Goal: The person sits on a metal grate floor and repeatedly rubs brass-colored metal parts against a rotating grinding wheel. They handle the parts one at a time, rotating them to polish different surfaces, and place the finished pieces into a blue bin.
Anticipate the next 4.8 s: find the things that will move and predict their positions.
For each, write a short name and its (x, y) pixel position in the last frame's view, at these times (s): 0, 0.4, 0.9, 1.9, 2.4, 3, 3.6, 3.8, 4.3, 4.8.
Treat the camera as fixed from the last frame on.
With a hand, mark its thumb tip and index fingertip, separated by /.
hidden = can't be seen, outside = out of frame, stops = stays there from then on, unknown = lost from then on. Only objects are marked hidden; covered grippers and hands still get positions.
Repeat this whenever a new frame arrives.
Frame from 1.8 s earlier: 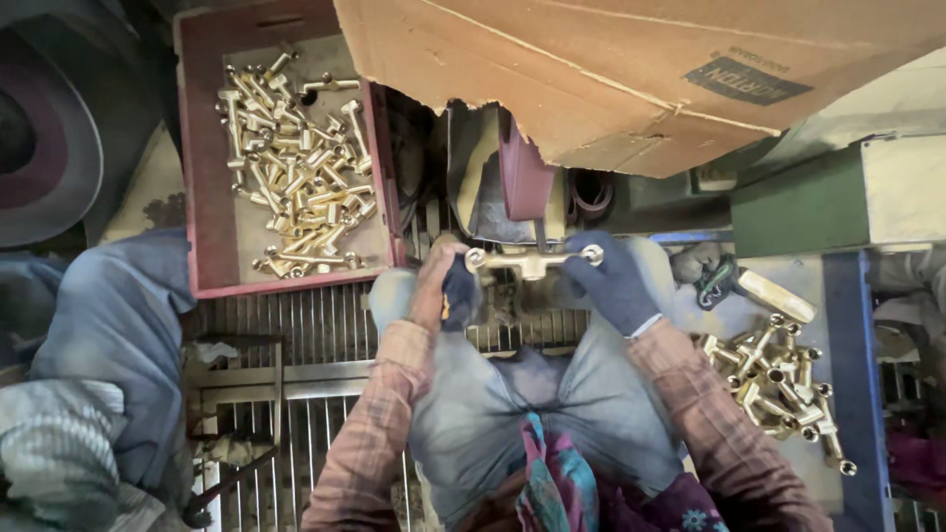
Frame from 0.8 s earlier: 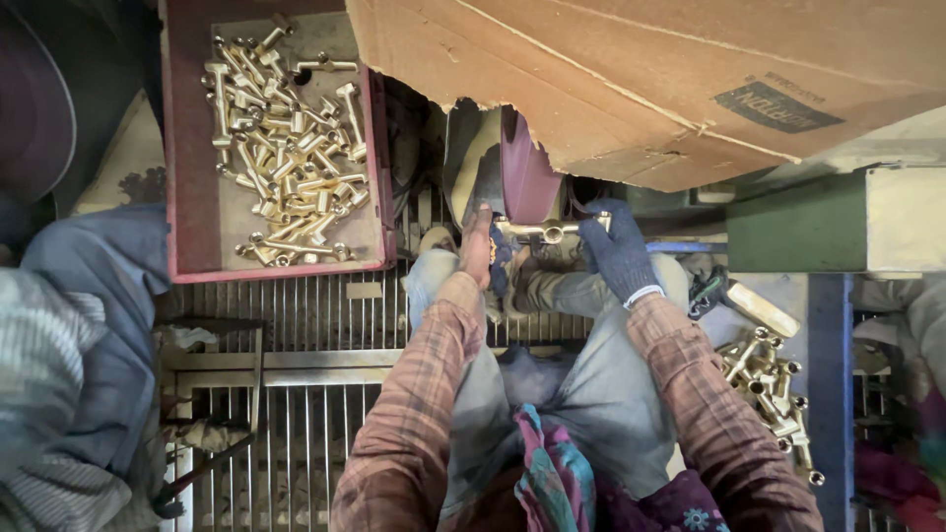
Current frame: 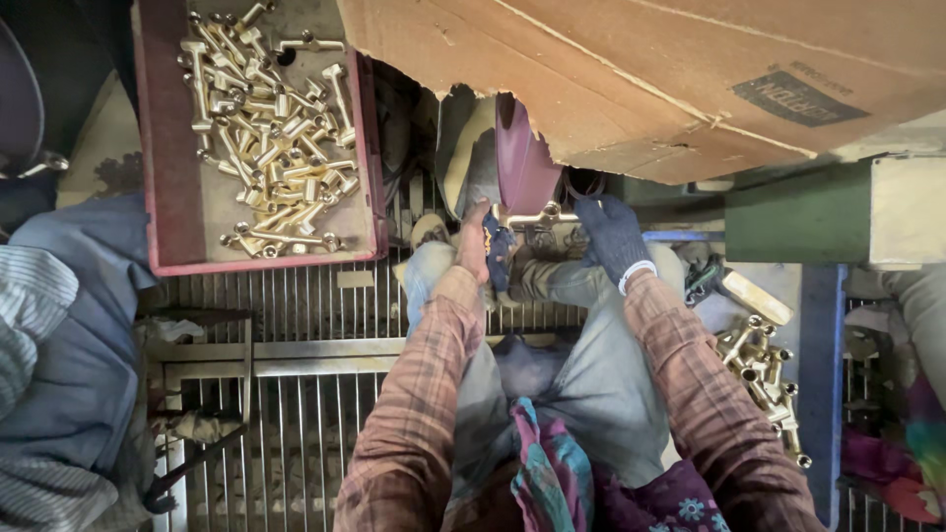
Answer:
brass T-shaped pipe fitting: (548, 217) (550, 214) (564, 255) (548, 213) (546, 252) (503, 227) (498, 218) (498, 217) stops
dark blue cloth pad: (498, 254) (500, 251) (494, 278) (495, 246) (470, 273) (437, 236) (439, 233) (440, 234) (440, 239) (440, 242)
left hand: (483, 200)/(499, 211) (488, 202)/(504, 216) (481, 235)/(490, 238) (483, 198)/(499, 212) (487, 257)/(476, 236) (443, 205)/(440, 205) (437, 186)/(442, 202) (435, 185)/(442, 203) (435, 194)/(442, 202) (438, 198)/(441, 199)
right hand: (582, 203)/(580, 208) (582, 200)/(577, 214) (603, 259)/(605, 238) (576, 203)/(571, 213) (597, 250)/(581, 246) (554, 230)/(559, 197) (547, 217)/(546, 206) (548, 215)/(545, 204) (549, 211)/(541, 202) (556, 202)/(545, 208)

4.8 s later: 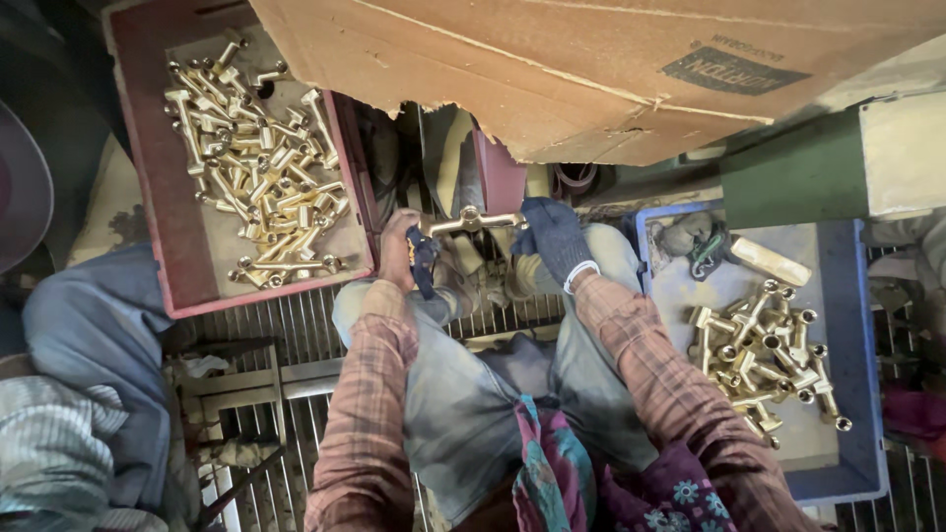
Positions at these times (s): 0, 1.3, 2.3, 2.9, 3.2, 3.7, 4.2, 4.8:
brass T-shaped pipe fitting: (471, 222) (472, 232) (534, 330) (532, 285) (526, 228) (525, 216) (523, 215) (534, 218)
dark blue cloth pad: (421, 260) (414, 262) (446, 343) (464, 287) (471, 261) (482, 257) stops
left hand: (413, 217)/(417, 217) (417, 226)/(423, 223) (452, 329)/(443, 314) (461, 253)/(469, 251) (451, 213)/(460, 212) (460, 207)/(474, 212) (459, 210)/(484, 225) (451, 208)/(466, 208)
right hand: (526, 207)/(517, 214) (535, 227)/(521, 215) (516, 342)/(501, 330) (568, 292)/(569, 261) (558, 223)/(561, 202) (551, 202)/(554, 209) (552, 213)/(548, 215) (563, 215)/(570, 194)

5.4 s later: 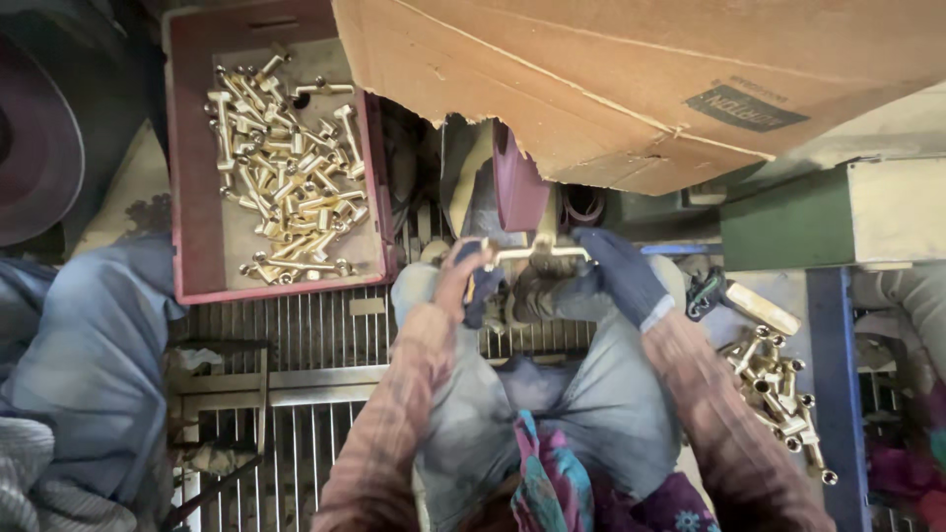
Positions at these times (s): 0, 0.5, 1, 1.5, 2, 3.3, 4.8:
brass T-shaped pipe fitting: (541, 251) (498, 253) (494, 234) (491, 257) (498, 239) (547, 241) (545, 235)
dark blue cloth pad: (479, 284) (436, 269) (445, 267) (433, 282) (442, 264) (496, 269) (495, 265)
left hand: (484, 253)/(482, 246) (451, 250)/(444, 240) (452, 221)/(452, 232) (441, 248)/(444, 242) (454, 233)/(456, 226) (477, 222)/(483, 221) (477, 218)/(489, 224)
right hand: (584, 242)/(572, 245) (553, 250)/(540, 234) (550, 224)/(537, 230) (556, 255)/(544, 245) (555, 234)/(543, 229) (578, 238)/(580, 224) (575, 229)/(576, 226)

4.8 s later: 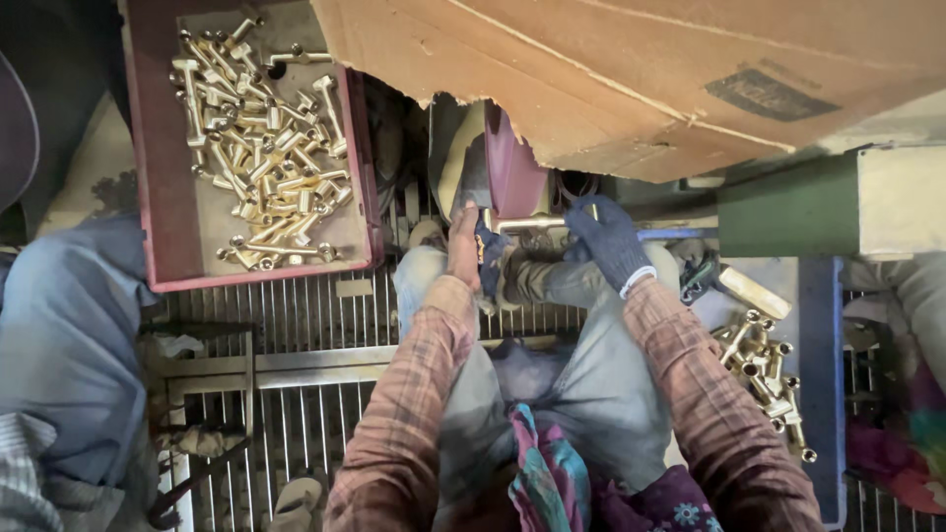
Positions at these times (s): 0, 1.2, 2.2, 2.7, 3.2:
brass T-shaped pipe fitting: (540, 222) (489, 224) (476, 231) (489, 234) (486, 222)
dark blue cloth pad: (488, 253) (426, 242) (419, 263) (422, 251) (432, 256)
left hand: (468, 204)/(481, 210) (443, 221)/(437, 215) (426, 211)/(424, 230) (435, 232)/(423, 219) (436, 212)/(435, 224)
right hand: (572, 217)/(573, 214) (544, 220)/(537, 207) (535, 217)/(523, 229) (550, 236)/(536, 218) (540, 204)/(533, 228)

